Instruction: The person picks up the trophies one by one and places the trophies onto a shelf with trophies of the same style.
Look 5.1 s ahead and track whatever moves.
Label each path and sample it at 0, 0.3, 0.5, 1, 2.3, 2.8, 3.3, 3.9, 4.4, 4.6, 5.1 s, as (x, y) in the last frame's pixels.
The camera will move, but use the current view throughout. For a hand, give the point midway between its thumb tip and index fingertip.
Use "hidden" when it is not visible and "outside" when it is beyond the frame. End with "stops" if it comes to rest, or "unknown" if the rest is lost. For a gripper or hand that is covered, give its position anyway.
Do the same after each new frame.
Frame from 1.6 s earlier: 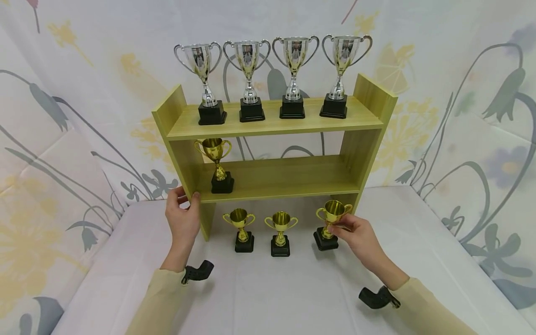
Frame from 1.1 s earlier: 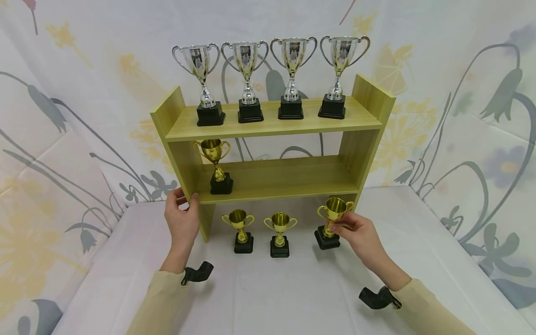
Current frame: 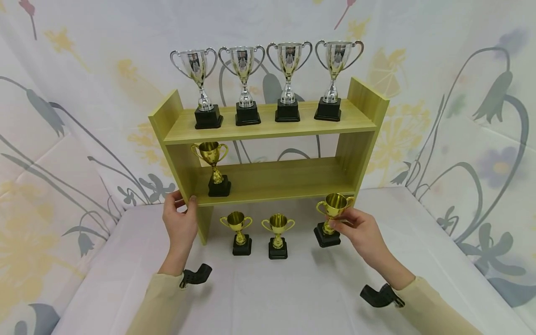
small gold trophy with black base: (331, 221) (330, 218) (329, 217) (327, 215) (317, 210) (308, 206) (300, 203) (291, 196) (285, 186) (283, 184) (281, 180)
right hand: (331, 219) (330, 217) (330, 216) (328, 213) (318, 209) (310, 206) (301, 203) (292, 196) (287, 186) (285, 184) (282, 180)

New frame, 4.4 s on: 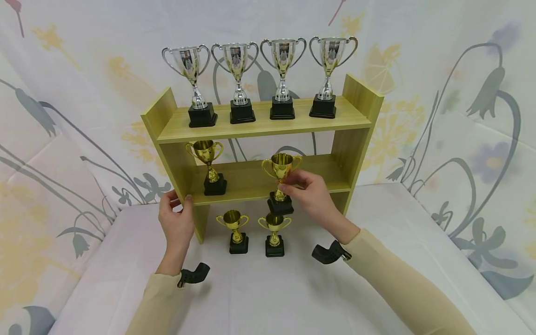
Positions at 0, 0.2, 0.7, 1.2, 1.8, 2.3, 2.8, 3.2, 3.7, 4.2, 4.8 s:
small gold trophy with black base: (281, 184) (279, 182) (277, 178) (270, 173) (266, 167) (259, 167) (256, 166) (254, 166) (249, 165) (247, 165) (244, 166)
right hand: (282, 184) (281, 182) (278, 178) (271, 172) (267, 168) (260, 167) (257, 166) (255, 165) (250, 165) (247, 165) (245, 165)

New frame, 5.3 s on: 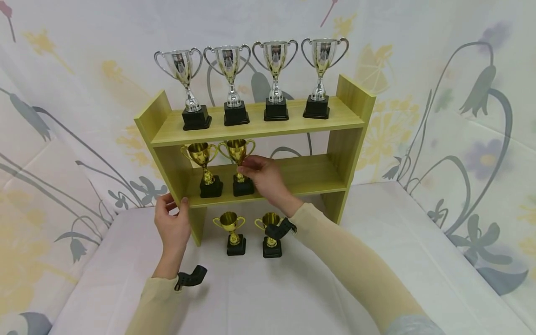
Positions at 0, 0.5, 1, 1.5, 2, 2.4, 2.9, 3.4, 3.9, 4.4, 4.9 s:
right hand: (241, 167) (241, 167) (241, 168) (241, 167) (241, 167) (241, 167) (242, 166) (241, 165) (241, 166) (243, 165) (252, 167)

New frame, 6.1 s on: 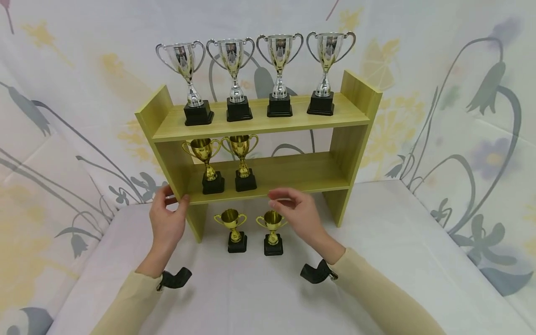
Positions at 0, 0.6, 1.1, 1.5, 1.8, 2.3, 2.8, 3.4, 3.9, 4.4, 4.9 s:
right hand: (272, 199) (274, 208) (277, 214) (275, 218) (275, 220) (277, 225) (276, 228) (276, 234) stops

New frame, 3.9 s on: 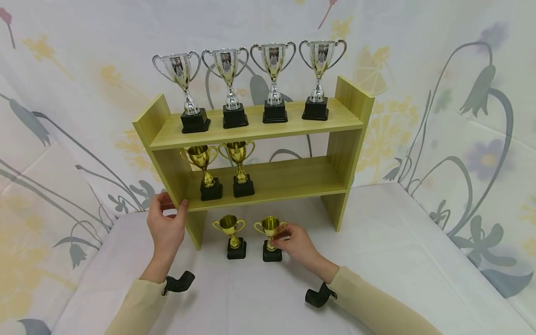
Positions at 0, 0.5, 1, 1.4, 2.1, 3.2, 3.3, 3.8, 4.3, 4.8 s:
small gold trophy with black base: (271, 238) (273, 239) (273, 239) (273, 238) (273, 237) (275, 231) (275, 230) (277, 225) (279, 222) (280, 218)
right hand: (274, 239) (274, 239) (275, 240) (275, 239) (275, 238) (277, 232) (278, 231) (279, 227) (281, 222) (282, 219)

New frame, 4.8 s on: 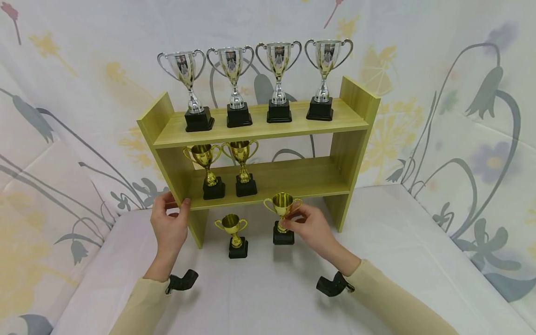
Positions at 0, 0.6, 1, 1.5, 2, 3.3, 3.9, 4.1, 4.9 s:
small gold trophy with black base: (283, 219) (285, 213) (287, 209) (286, 204) (288, 198) (291, 176) (287, 171) (286, 169) (280, 165)
right hand: (285, 220) (287, 213) (287, 210) (287, 205) (289, 198) (292, 178) (288, 172) (287, 170) (282, 164)

